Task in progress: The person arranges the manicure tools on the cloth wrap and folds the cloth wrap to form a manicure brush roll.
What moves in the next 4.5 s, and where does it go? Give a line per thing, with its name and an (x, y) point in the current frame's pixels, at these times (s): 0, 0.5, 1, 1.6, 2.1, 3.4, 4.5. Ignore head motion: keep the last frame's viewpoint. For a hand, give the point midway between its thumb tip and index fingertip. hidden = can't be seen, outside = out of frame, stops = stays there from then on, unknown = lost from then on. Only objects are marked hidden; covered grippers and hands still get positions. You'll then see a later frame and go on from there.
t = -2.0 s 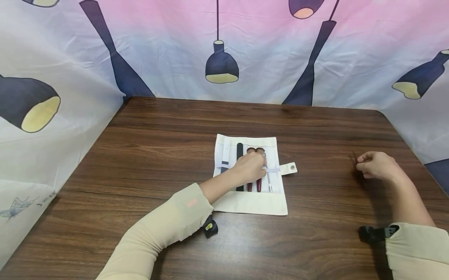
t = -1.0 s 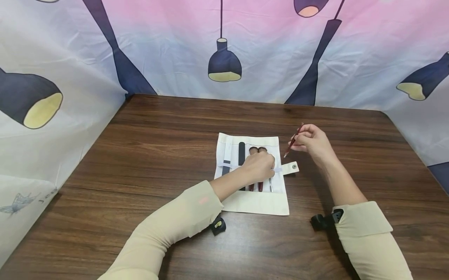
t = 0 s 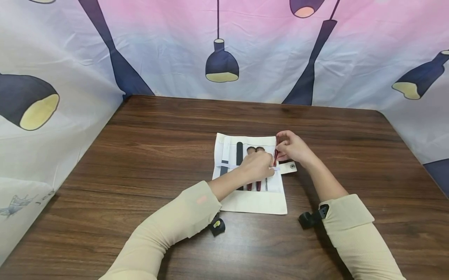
thin red manicure tool: (276, 154) (274, 163) (275, 172) (274, 171) (274, 171) (263, 152) (251, 153)
left hand: (264, 171) (265, 172) (265, 171) (258, 164) (216, 131) (194, 181) (212, 205)
right hand: (272, 141) (269, 152) (270, 160) (273, 154) (279, 189) (291, 167) (286, 210)

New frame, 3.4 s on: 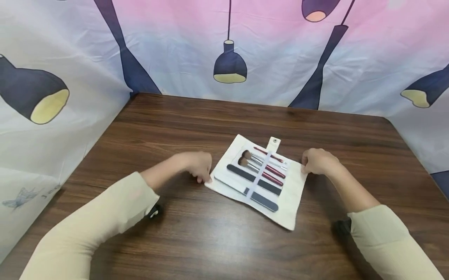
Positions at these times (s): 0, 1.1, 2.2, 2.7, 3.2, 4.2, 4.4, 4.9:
white cloth tool wrap: (257, 180) (258, 182) (260, 172) stops
thin red manicure tool: (269, 155) (258, 155) stops
left hand: (200, 181) (217, 206) (215, 183) (216, 170) (217, 170) (219, 182) stops
right hand: (298, 171) (292, 214) (294, 183) (290, 172) (289, 173) (287, 175) (283, 177) (284, 187)

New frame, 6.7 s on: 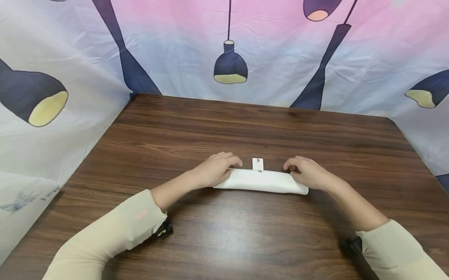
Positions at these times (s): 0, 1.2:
left hand: (231, 169) (242, 181)
right hand: (283, 173) (255, 171)

